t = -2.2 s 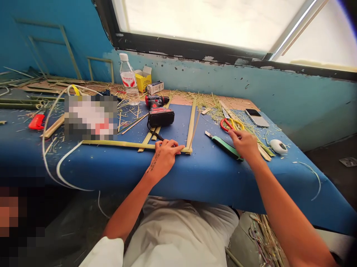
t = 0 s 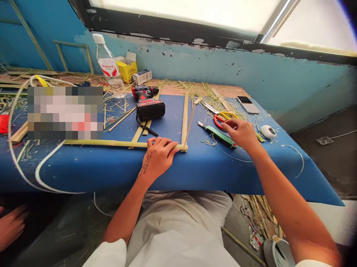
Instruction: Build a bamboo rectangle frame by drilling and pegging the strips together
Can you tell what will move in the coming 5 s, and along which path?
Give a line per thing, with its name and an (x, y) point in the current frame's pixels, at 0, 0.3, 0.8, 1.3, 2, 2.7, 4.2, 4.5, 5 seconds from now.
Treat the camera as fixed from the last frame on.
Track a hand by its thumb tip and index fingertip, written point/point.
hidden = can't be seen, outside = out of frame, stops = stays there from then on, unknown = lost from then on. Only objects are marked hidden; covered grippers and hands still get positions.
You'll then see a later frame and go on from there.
green and black utility knife: (219, 135) (219, 127) (222, 137) (202, 158) (199, 156) (199, 157) (201, 157) (200, 157) (196, 159)
right hand: (220, 124)/(222, 125) (221, 131)/(220, 126) (225, 143)/(225, 131) (206, 163)/(205, 152) (207, 164)/(203, 152) (208, 164)/(204, 152) (207, 163)/(204, 151) (206, 164)/(204, 152) (201, 167)/(202, 154)

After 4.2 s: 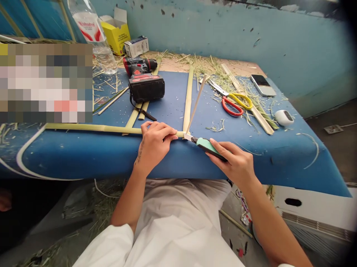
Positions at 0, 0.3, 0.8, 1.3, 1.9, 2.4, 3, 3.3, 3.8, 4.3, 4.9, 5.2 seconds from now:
green and black utility knife: (207, 146) (206, 147) (201, 148) (200, 147) (200, 148) (197, 147) (211, 153) (238, 155) (229, 147) (236, 156) (219, 156) (217, 155)
pegged L-shaped bamboo frame: (136, 131) (136, 131) (136, 131) (135, 130) (135, 130) (133, 130) (134, 129) (139, 128) (110, 155) (145, 132) stops
left hand: (176, 134)/(177, 136) (176, 134)/(177, 136) (176, 134)/(177, 137) (174, 132)/(177, 134) (173, 132)/(177, 136) (173, 132)/(177, 136) (175, 134)/(178, 132) (180, 129)/(184, 126) (196, 77)/(193, 64) (196, 139)/(200, 135) (193, 138)/(197, 135) (193, 139)/(197, 135)
right hand: (212, 153)/(210, 140) (211, 154)/(210, 140) (205, 157)/(207, 143) (204, 155)/(206, 142) (203, 158)/(206, 144) (198, 158)/(203, 141) (215, 163)/(218, 147) (238, 166)/(241, 150) (223, 158)/(226, 140) (235, 164)/(235, 149) (220, 163)/(225, 150) (218, 162)/(222, 149)

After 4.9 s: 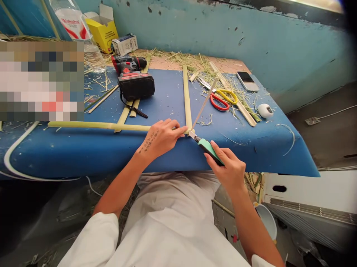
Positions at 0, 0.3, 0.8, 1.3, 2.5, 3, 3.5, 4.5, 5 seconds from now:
green and black utility knife: (207, 148) (206, 146) (209, 147) (208, 112) (209, 111) (209, 112) (209, 110) (208, 109) (212, 111)
dark blue pipe cutter: hidden hidden hidden hidden hidden hidden (51, 53) (43, 39) (35, 24)
clear plastic water bottle: (75, 26) (75, 26) (75, 26) (75, 26) (75, 26) (75, 26) (75, 26) (80, 50) (85, 75)
left hand: (182, 132)/(187, 129) (182, 133)/(186, 129) (180, 131)/(184, 128) (180, 128)/(180, 124) (175, 125)/(175, 127) (121, 76)/(127, 82) (84, 56)/(84, 65) unknown
right hand: (208, 154)/(211, 142) (206, 153)/(209, 141) (207, 153)/(215, 141) (208, 117)/(213, 104) (210, 116)/(211, 112) (209, 117)/(211, 111) (207, 120)/(210, 112) (205, 120)/(209, 112) (219, 129)/(216, 124)

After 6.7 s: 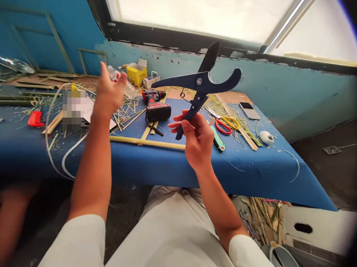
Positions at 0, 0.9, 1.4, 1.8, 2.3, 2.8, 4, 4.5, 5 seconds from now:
dark blue pipe cutter: (201, 84) (210, 166) (209, 167) (199, 184) (198, 165) (212, 166) (213, 161) stops
right hand: (184, 116)/(183, 113) (201, 189)/(212, 167) (203, 182)/(211, 164) (218, 185)/(194, 187) (197, 193)/(221, 164) (208, 177)/(230, 162) (216, 173)/(229, 157) (216, 172)/(227, 155) (216, 172)/(226, 156)

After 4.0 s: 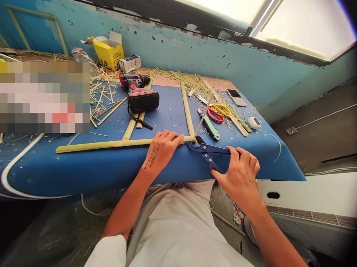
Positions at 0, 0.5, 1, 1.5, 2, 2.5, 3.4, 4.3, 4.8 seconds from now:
pegged L-shaped bamboo frame: (145, 142) (145, 142) (145, 142) (145, 142) (145, 142) (149, 149) (151, 143) (150, 125) (150, 126)
dark blue pipe cutter: (211, 153) (211, 152) (210, 152) (208, 152) (213, 151) (215, 147) (214, 146) (211, 151) (207, 148)
left hand: (180, 141)/(183, 137) (181, 142)/(183, 138) (181, 142)/(183, 139) (181, 142)/(183, 140) (181, 142)/(184, 138) (187, 143)/(189, 137) (189, 141)/(190, 139) (172, 138)/(180, 140) (172, 139)/(180, 140)
right hand: (214, 165)/(227, 147) (214, 164)/(224, 145) (213, 164)/(222, 146) (213, 164)/(220, 149) (219, 165)/(225, 144) (222, 162)/(229, 139) (220, 160)/(226, 139) (219, 162)/(215, 138) (217, 157)/(210, 135)

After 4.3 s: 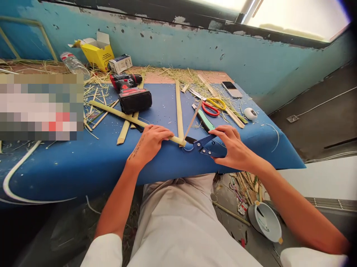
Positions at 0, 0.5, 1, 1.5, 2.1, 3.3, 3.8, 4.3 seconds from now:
pegged L-shaped bamboo frame: (143, 125) (143, 125) (143, 125) (143, 125) (143, 125) (145, 126) (150, 127) (150, 127)
dark blue pipe cutter: (206, 145) (202, 143) (199, 144) stops
left hand: (166, 136)/(174, 137) (166, 136)/(174, 137) (165, 136)/(174, 137) (165, 137)/(174, 137) (164, 137)/(174, 138) (165, 137)/(174, 138) (196, 115)/(206, 120) (196, 92)/(187, 121)
right hand: (215, 156)/(209, 133) (212, 151)/(204, 130) (208, 152)/(202, 132) (204, 151)/(202, 131) (204, 151)/(201, 131) (201, 155)/(201, 131) (200, 154)/(201, 133) (200, 151)/(203, 135)

